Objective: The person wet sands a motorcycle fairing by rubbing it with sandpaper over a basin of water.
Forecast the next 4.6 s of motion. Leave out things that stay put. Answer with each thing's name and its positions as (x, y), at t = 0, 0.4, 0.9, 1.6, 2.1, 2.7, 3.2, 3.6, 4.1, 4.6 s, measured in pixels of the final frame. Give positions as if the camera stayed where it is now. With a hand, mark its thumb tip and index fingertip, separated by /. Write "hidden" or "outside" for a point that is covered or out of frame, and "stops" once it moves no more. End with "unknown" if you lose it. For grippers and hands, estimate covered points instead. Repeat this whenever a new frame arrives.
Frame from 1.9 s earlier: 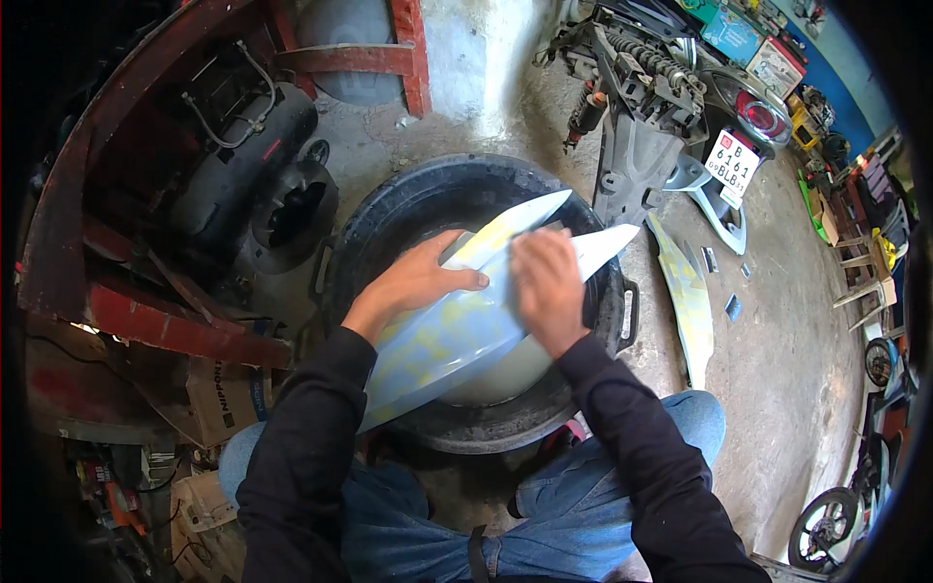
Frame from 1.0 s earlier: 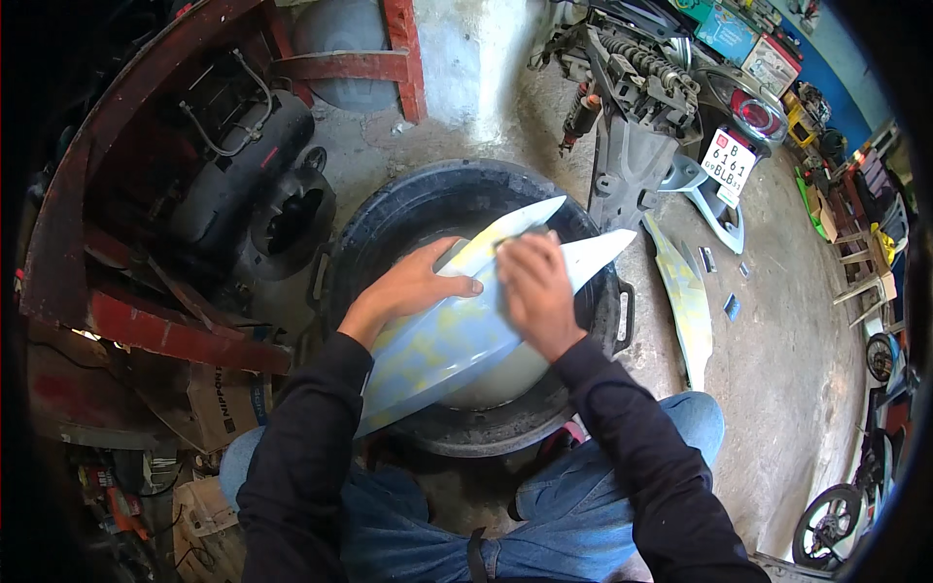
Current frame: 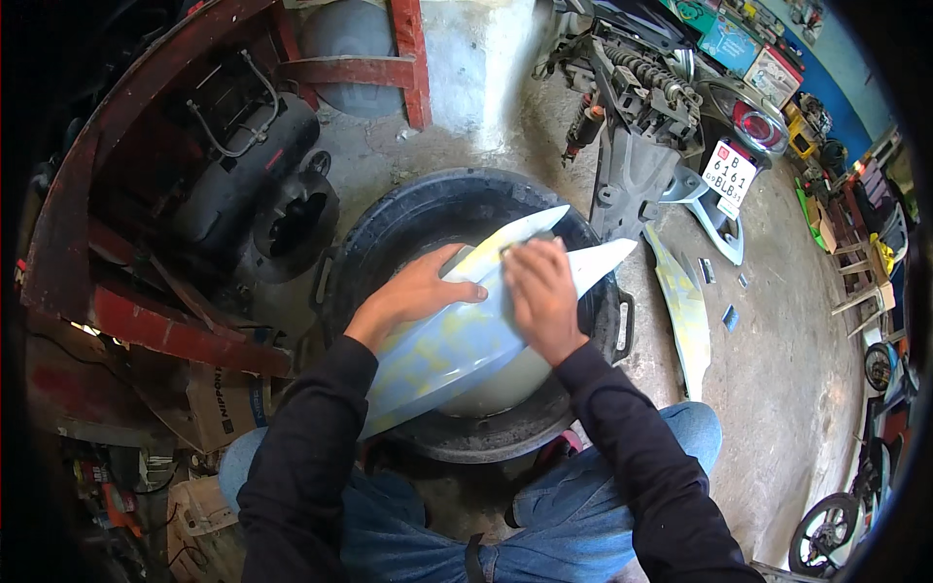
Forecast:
small dark gray piece of sandpaper: (536, 242) (524, 255) (535, 243) (541, 236) (526, 243) (515, 254) (505, 263) (527, 243) (527, 263) (508, 268)
right hand: (505, 287)/(498, 264) (500, 292)/(494, 268) (505, 286)/(497, 261) (523, 261)/(522, 235) (506, 283)/(501, 251) (546, 241)/(542, 213) (501, 290)/(498, 256) (513, 272)/(512, 239) (515, 288)/(515, 258) (501, 297)/(500, 270)

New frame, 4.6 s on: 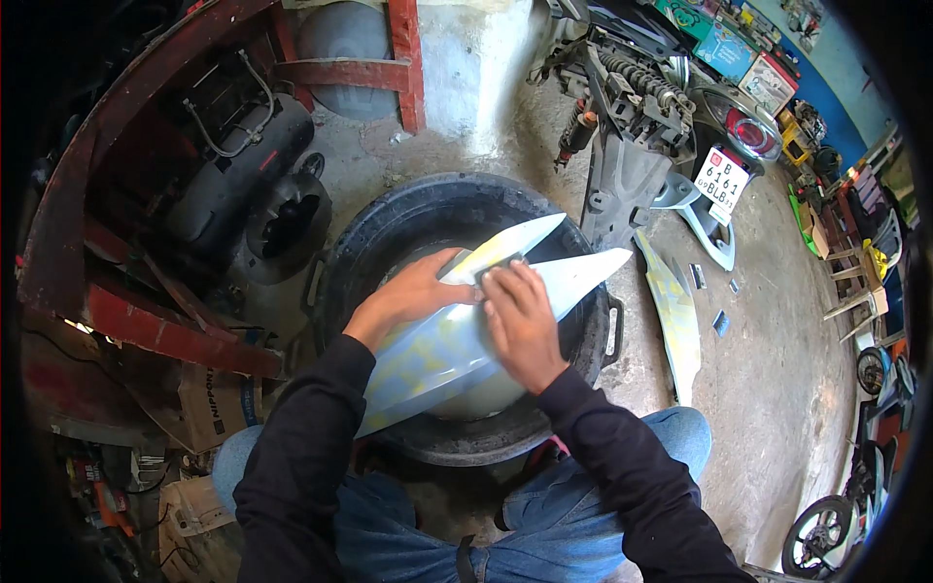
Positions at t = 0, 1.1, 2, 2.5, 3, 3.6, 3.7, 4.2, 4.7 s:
small dark gray piece of sandpaper: (499, 273) (539, 244) (505, 256) (523, 247) (488, 264) (509, 253) (486, 269) stops
left hand: (478, 293)/(474, 257) (457, 333)/(427, 280) (453, 324)/(425, 282) (457, 325)/(430, 283) (455, 326)/(426, 280) (460, 325)/(425, 279) (455, 327)/(420, 278) (457, 324)/(434, 273) (456, 323)/(437, 272)
right hand: (491, 302)/(491, 275) (534, 277)/(525, 245) (503, 283)/(494, 258) (515, 269)/(506, 243) (499, 278)/(489, 256) (503, 272)/(500, 251) (488, 288)/(483, 266) (490, 294)/(483, 269) (489, 301)/(482, 275)

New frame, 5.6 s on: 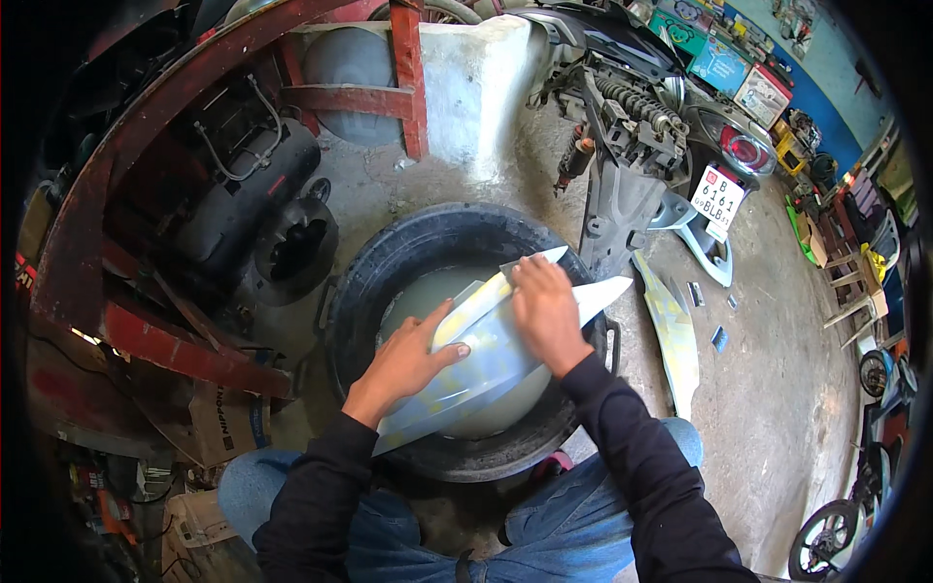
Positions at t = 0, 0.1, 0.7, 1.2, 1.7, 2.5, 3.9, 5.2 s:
small dark gray piece of sandpaper: (522, 271) (492, 296) (513, 276) (500, 289) (488, 297) (503, 278) (485, 297) (491, 300)
left hand: (463, 351)/(445, 302) (458, 352)/(440, 303) (461, 353)/(442, 304) (459, 354)/(440, 303) (461, 354)/(440, 305) (466, 357)/(429, 308) stops
right hand: (518, 290)/(516, 266) (490, 321)/(485, 297) (510, 295)/(504, 273) (498, 309)/(495, 286) (483, 321)/(473, 299) (493, 291)/(490, 273) (484, 316)/(479, 298) (492, 318)/(481, 302)

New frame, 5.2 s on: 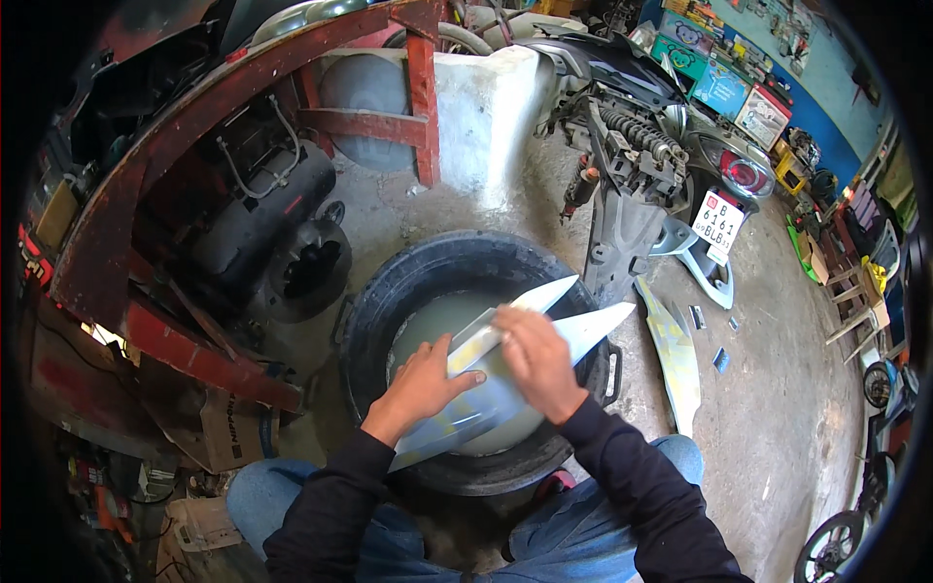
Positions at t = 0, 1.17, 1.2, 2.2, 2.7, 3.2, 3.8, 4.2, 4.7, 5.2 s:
small dark gray piece of sandpaper: (504, 319) (491, 337) (490, 337) (488, 334) (487, 338) (492, 330) (507, 319) (517, 311) (523, 308) (524, 306)
right hand: (505, 336)/(495, 321) (501, 343)/(499, 324) (498, 343)/(495, 325) (485, 356)/(480, 336) (483, 366)/(478, 343) (488, 348)/(483, 325) (505, 338)/(502, 314) (511, 329)/(510, 307) stops

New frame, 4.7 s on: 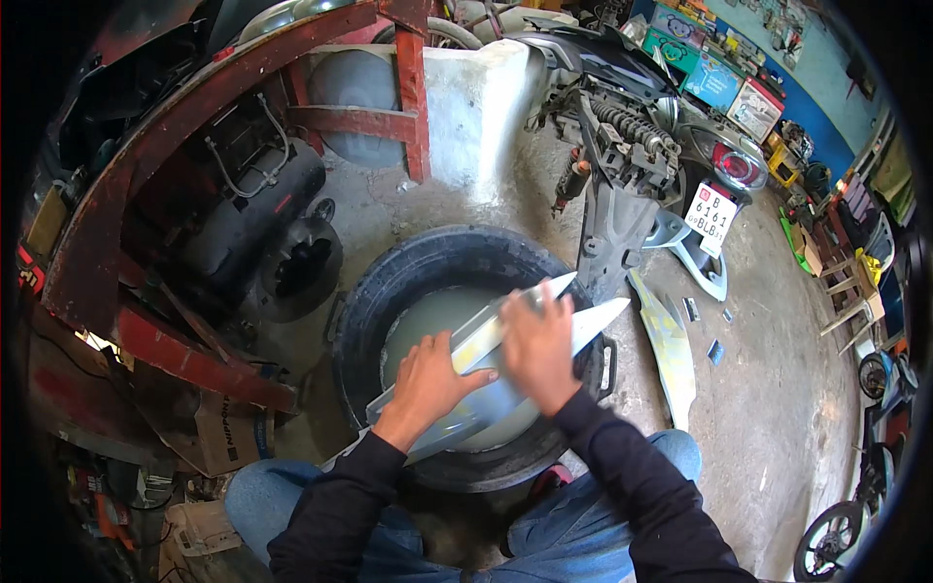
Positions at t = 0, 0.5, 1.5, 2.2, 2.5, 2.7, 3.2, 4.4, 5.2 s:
small dark gray piece of sandpaper: (518, 303) (518, 301) (521, 297) (510, 311) (523, 291) (518, 306) (510, 314) (502, 327) (504, 323)
right hand: (509, 322)/(509, 301) (510, 321)/(508, 298) (513, 316)/(514, 300) (504, 326)/(500, 307) (519, 307)/(518, 287) (509, 322)/(505, 303) (500, 338)/(494, 316) (493, 352)/(484, 330) (505, 331)/(500, 313)

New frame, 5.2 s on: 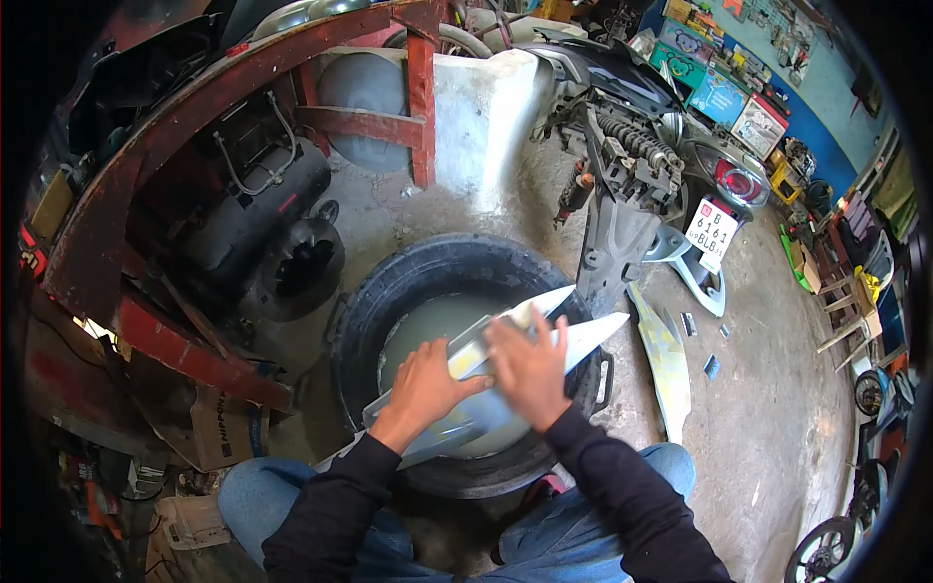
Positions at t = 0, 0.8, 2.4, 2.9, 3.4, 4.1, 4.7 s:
light blue forked motorcycle fairing with yellow patches: (481, 376) (480, 376) (441, 321) (429, 341) (451, 357) (455, 361) (460, 360)
small dark gray piece of sandpaper: (501, 331) (513, 322) (529, 381) (480, 296) (474, 313) (469, 322) (493, 287)
left hand: (487, 380)/(442, 344) (484, 382)/(440, 343) (450, 339)/(416, 297) (439, 348)/(403, 302) (455, 357)/(423, 299) (465, 365)/(428, 316) (468, 365)/(433, 319)
right hand: (502, 339)/(498, 322) (500, 348)/(496, 325) (521, 380)/(519, 376) (482, 286)/(467, 274) (482, 337)/(471, 310) (473, 344)/(467, 316) (488, 314)/(487, 282)

